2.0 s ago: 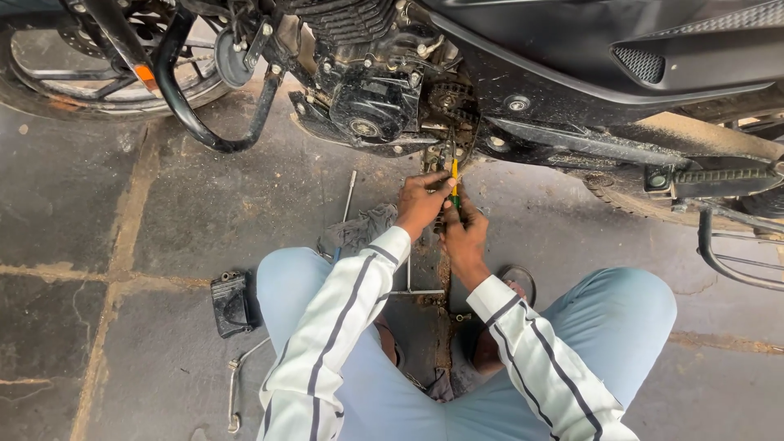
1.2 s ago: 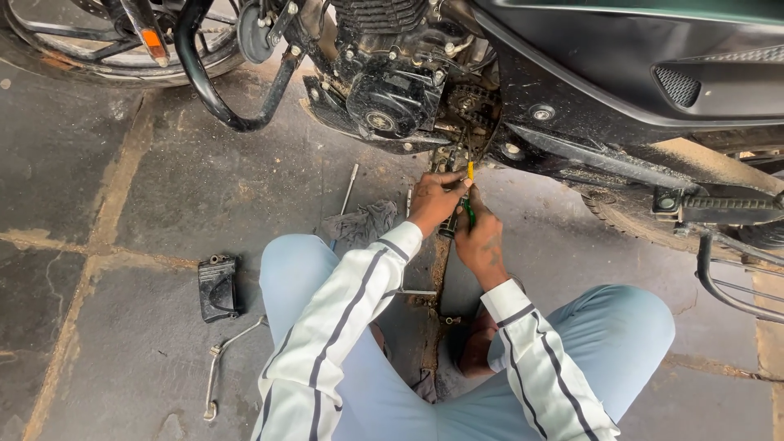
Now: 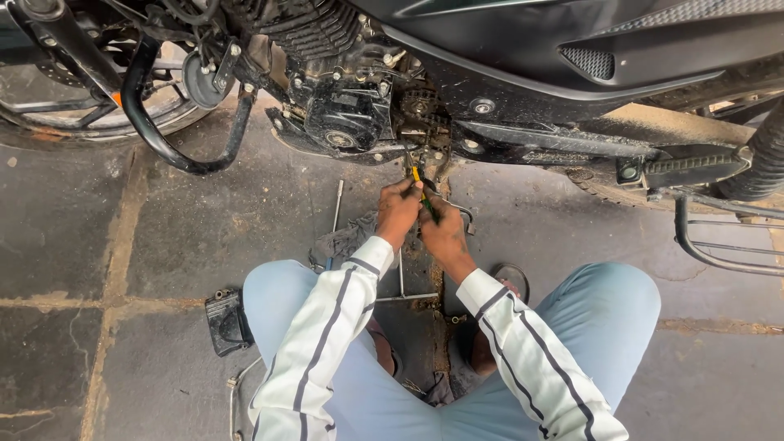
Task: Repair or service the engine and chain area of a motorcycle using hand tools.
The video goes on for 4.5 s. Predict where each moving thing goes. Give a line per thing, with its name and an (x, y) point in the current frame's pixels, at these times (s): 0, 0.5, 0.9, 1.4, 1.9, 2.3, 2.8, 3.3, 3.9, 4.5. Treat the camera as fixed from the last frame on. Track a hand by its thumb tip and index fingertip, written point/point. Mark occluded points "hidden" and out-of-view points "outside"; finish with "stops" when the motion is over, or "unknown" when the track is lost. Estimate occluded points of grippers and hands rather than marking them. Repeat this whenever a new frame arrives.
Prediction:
yellow and green screwdriver: (418, 180) (444, 262) (417, 283) (421, 278) (371, 271) (377, 266) (384, 216) (404, 198) (383, 189) (349, 259)
grey rag: (347, 239) (347, 239) (342, 249) (356, 247) (362, 245) (306, 230) (350, 261) (367, 251) (350, 244) (300, 223)
left hand: (419, 182)/(413, 180) (389, 171)/(384, 162) (372, 242)/(370, 238) (373, 250)/(360, 247) (366, 236)/(366, 240) (258, 181)/(263, 180) (372, 266)/(357, 265) (386, 284)/(371, 271) (355, 220)/(347, 210) (244, 200)/(268, 222)
right hand: (421, 208)/(424, 185) (430, 287)/(443, 286) (419, 292)/(412, 300) (413, 290)/(408, 299) (368, 282)/(375, 281) (378, 282)/(387, 283) (401, 218)/(367, 225) (374, 225)/(374, 217) (383, 202)/(369, 214) (351, 272)/(365, 280)

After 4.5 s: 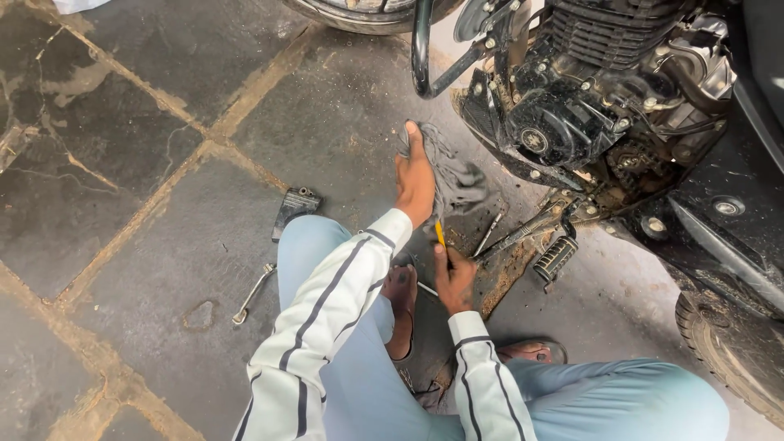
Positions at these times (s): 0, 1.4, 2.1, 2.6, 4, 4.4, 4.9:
yellow and green screwdriver: (440, 234) hidden hidden (444, 310) stops
grey rag: (451, 179) hidden hidden (475, 315) stops
black sprocket cover: (295, 209) (295, 209) (307, 214) (416, 170) (601, 229) (581, 260) (586, 273)
left hand: (415, 127)/(399, 157) (375, 127)/(366, 112) (322, 235)/(277, 219) (383, 180)/(398, 132) (589, 259)/(627, 190) (623, 138)/(627, 147) (615, 126)/(643, 151)
right hand: (438, 247)/(438, 261) (462, 292)/(469, 284) (459, 308)/(458, 299) (519, 247)/(523, 229) (628, 233)/(604, 229) (599, 265)/(582, 264) (607, 279)/(587, 277)

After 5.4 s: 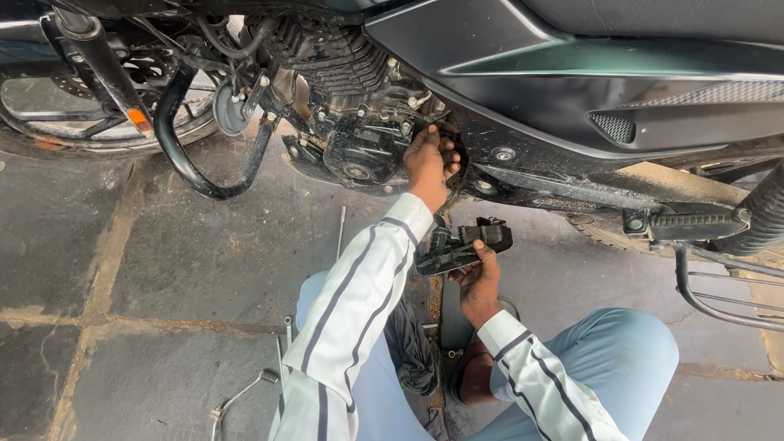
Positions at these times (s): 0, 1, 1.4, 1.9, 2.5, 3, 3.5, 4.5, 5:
black sprocket cover: (464, 246) (459, 240) (435, 220) (422, 217) (423, 213) (428, 201) (423, 206) (422, 202) (433, 169)
left hand: (437, 128)/(442, 130) (377, 185)/(356, 183) (376, 253)/(374, 211) (383, 247)/(378, 195) (389, 232)/(386, 190) (397, 219)/(392, 187) (397, 223)/(395, 189) (393, 220)/(388, 193) (420, 168)/(414, 142)
right hand: (482, 242)/(469, 249) (489, 229)/(466, 242) (479, 211)/(429, 214) (471, 209)/(427, 204) (463, 212)/(423, 207) (469, 209)/(421, 198) (467, 208)/(420, 201) (467, 205)/(417, 201) (473, 190)/(424, 172)

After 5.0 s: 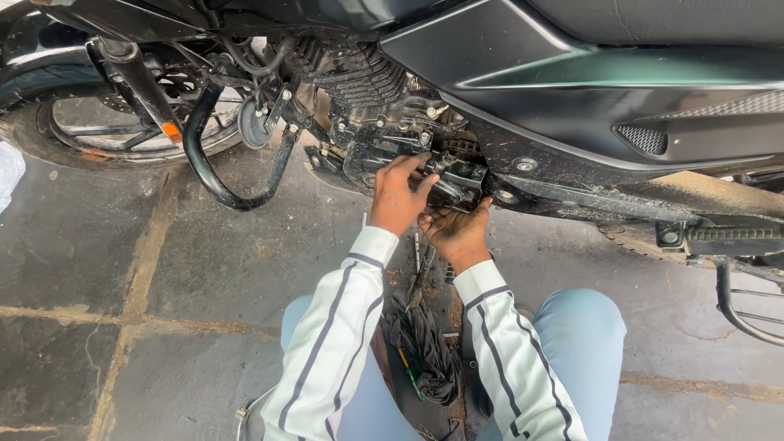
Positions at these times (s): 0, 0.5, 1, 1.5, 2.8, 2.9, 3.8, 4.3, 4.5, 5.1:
left hand: (437, 179)/(432, 153) (437, 173)/(432, 156) (440, 181)/(434, 164) (450, 196)/(439, 162) (445, 219)/(438, 162) (443, 224)/(442, 169) (456, 217)/(449, 161) (451, 205)/(446, 151) (444, 203)/(445, 153) (443, 203)/(447, 151)
right hand: (493, 200)/(443, 182) (489, 203)/(460, 209) (466, 224)/(475, 226) (458, 220)/(475, 222) (461, 220)/(477, 220) (462, 217)/(480, 214) (456, 216)/(461, 206) (457, 212)/(462, 211) (457, 211)/(461, 212) (473, 214)/(491, 223)

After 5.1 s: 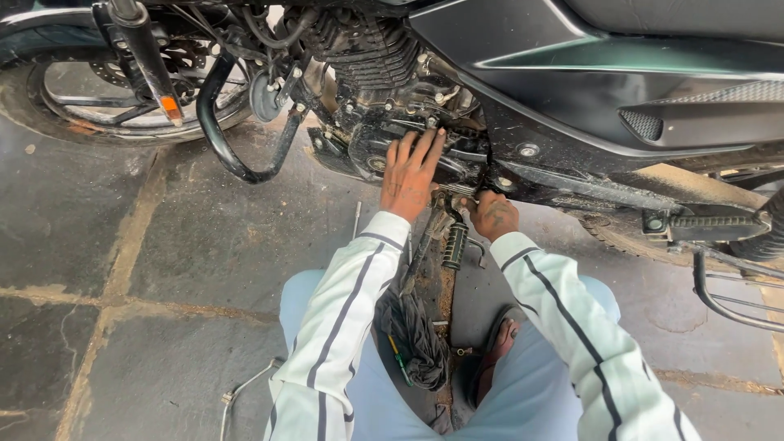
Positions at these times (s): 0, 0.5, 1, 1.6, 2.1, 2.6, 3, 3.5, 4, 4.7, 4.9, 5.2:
black sprocket cover: (457, 165) (464, 162) (463, 160) (466, 159) (467, 156) (469, 155) (468, 158) (469, 157) (466, 157) (465, 160) (465, 167) (457, 160)
left hand: (435, 185)/(442, 132) (437, 180)/(445, 135) (443, 179)/(445, 130) (444, 184)/(444, 126) (444, 180)/(444, 125) (441, 174)/(448, 122) (447, 184)/(450, 125) (447, 182)/(452, 125) (442, 170)/(448, 125) (450, 182)/(450, 124) (445, 181)/(455, 129) (431, 170)/(455, 134)
right hand: (462, 199)/(478, 210) (470, 197)/(474, 206) (459, 193)/(458, 202) (457, 192)/(451, 199) (458, 191)/(453, 202) (458, 190)/(452, 197) (478, 194)/(464, 194) (472, 190)/(453, 200) (470, 188)/(452, 199) (471, 188)/(451, 200) (475, 191)/(458, 200) (492, 229)/(476, 229)

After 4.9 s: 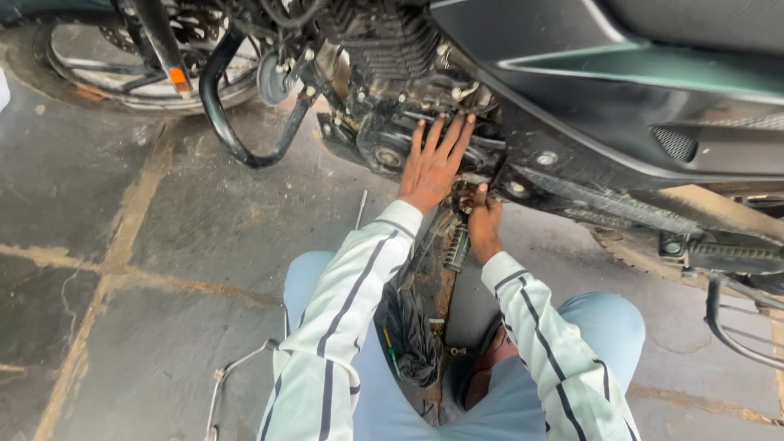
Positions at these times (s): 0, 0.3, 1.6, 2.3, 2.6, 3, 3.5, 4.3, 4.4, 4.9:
grey rag: (410, 333) (410, 333) (401, 305) (371, 289) (335, 207) (408, 240) (390, 164) (477, 267) (464, 265) (460, 249)
silver T-handle socket wrench: (438, 314) (438, 314) (438, 314) (422, 266) (465, 259) (474, 267) (535, 270) (555, 269) (556, 269) (550, 244)
left hand: (453, 169)/(468, 116) (439, 157)/(468, 120) (386, 336)/(384, 323) (353, 259)/(339, 282) (341, 193)/(323, 199) (406, 203)/(378, 213) (378, 177)/(349, 168) (465, 257)/(463, 234) (458, 255)/(452, 235) (454, 250)/(441, 249)
right hand: (483, 182)/(464, 191) (496, 223)/(480, 222) (423, 298)/(419, 284) (435, 283)/(428, 276) (475, 266)/(476, 264) (484, 267)/(469, 258) (551, 282)/(529, 267) (525, 271)/(542, 257) (554, 261)/(572, 250) (550, 224)/(556, 212)

